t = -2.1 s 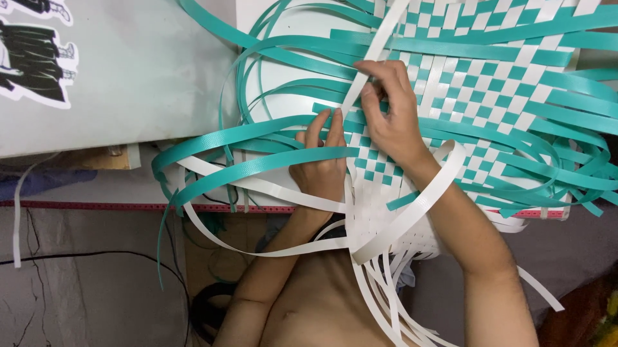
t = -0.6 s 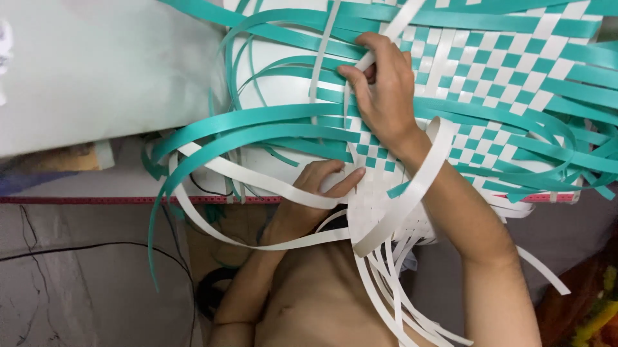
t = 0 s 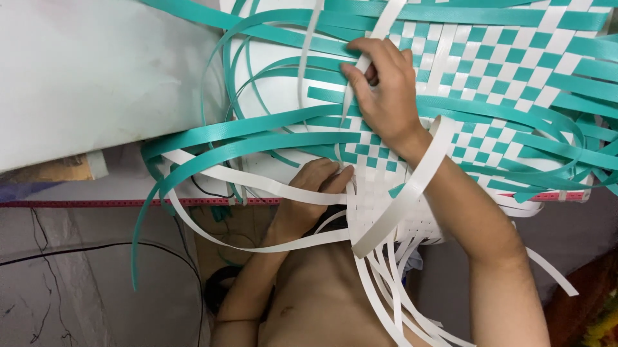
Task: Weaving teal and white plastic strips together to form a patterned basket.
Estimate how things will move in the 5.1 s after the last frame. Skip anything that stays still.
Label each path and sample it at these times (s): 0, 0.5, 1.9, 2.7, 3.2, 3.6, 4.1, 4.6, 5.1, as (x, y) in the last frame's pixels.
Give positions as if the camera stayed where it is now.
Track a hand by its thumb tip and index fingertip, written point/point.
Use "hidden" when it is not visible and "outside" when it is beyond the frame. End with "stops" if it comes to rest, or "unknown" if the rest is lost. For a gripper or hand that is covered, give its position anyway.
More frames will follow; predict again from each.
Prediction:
white plastic strip: (377, 37) (385, 40) (376, 51) (362, 72) (361, 67) (349, 48) (332, 48) (317, 57) (314, 61)
white plastic strip: (306, 48) (255, 58) (234, 70) (320, 57) (258, 75) (293, 58) (266, 61) (278, 66) (268, 69)
left hand: (344, 180)/(349, 169) (342, 179)/(344, 170) (346, 186)/(336, 176) (337, 153)/(340, 145) (321, 164)/(321, 156) (335, 156)/(331, 158) (336, 157)/(333, 160) (338, 159)/(338, 159) (349, 163)/(332, 174)
right hand: (344, 65)/(348, 49) (345, 79)/(353, 41) (343, 83)/(353, 87) (345, 80)/(353, 66) (346, 78)/(349, 56) (336, 72)/(349, 22) (326, 62)/(355, 30) (317, 69)/(327, 45) (317, 77)/(320, 61)

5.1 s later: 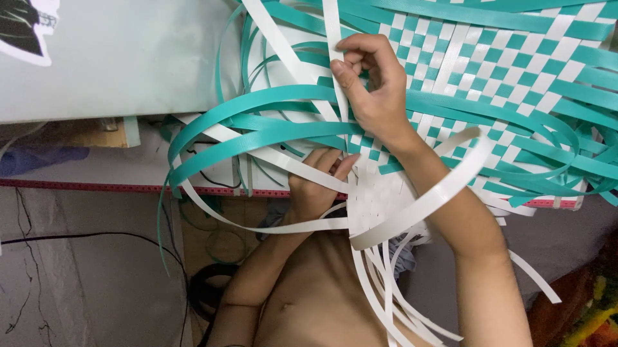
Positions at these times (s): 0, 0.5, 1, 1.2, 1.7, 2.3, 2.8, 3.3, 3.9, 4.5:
teal and white woven basket panel: (446, 104) (446, 104) (446, 104) (446, 104) (446, 104) (446, 104) (446, 104) (446, 104) (446, 104) (444, 125)
white plastic strip: (335, 46) (345, 47) (347, 46) (346, 59) (351, 74) (354, 63) (360, 51) (368, 39) (368, 41) (349, 62)
white plastic strip: (285, 53) (291, 51) (289, 47) (292, 58) (302, 68) (294, 53) (294, 44) (291, 35) (286, 42) (274, 82)
long white plastic strip: (462, 175) (462, 175) (462, 175) (451, 194) (188, 307) (236, 274) stops
left hand: (358, 154)/(340, 164) (346, 147)/(342, 160) (350, 148)/(345, 160) (348, 149)/(344, 160) (350, 150)/(348, 163) (352, 150)/(349, 157) (354, 149)/(352, 155) (347, 148)/(347, 157) (338, 156)/(344, 152) (369, 176)/(374, 173)
right hand: (336, 64)/(341, 47) (386, 133)/(372, 121) (611, 223)/outside (435, 235)/(430, 180) (264, 298)/(261, 280) (347, 130)/(348, 110) (342, 96)/(349, 104) (337, 86)/(355, 99) (343, 69)/(349, 95) (337, 67)/(347, 98)

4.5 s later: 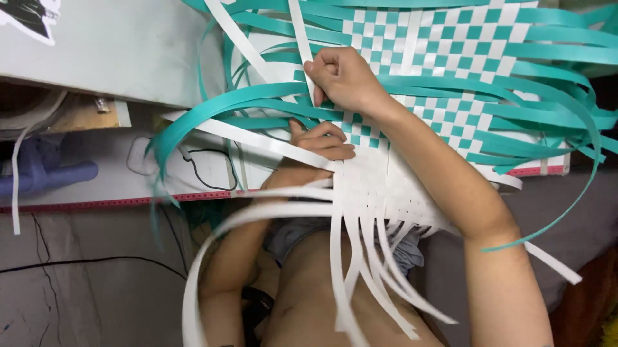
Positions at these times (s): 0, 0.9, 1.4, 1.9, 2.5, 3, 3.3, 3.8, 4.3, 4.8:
teal and white woven basket panel: (410, 101) (419, 86) (427, 80) (422, 78) (424, 78) (423, 72) (423, 66) (425, 58) (423, 54) (419, 57)
white plastic strip: (303, 46) (276, 90) (276, 90) (276, 90) (276, 90) hidden hidden hidden hidden hidden
left hand: (349, 159)/(354, 156) (355, 136)/(349, 136) (373, 164)/(362, 168) (385, 173)/(371, 174) (368, 184)/(358, 173) (323, 175)/(319, 149) (333, 149)/(323, 135) (336, 135)/(333, 124) (320, 119)/(298, 109) (308, 122)/(288, 110)
right hand: (303, 61)/(316, 87) (350, 346)/(339, 332) (391, 179)/(397, 175) (366, 154)/(388, 118) (388, 110)/(388, 112) (397, 95)/(403, 80) (375, 131)/(401, 81) (377, 102)/(423, 69) (378, 99)/(421, 74) (383, 94)/(410, 79)

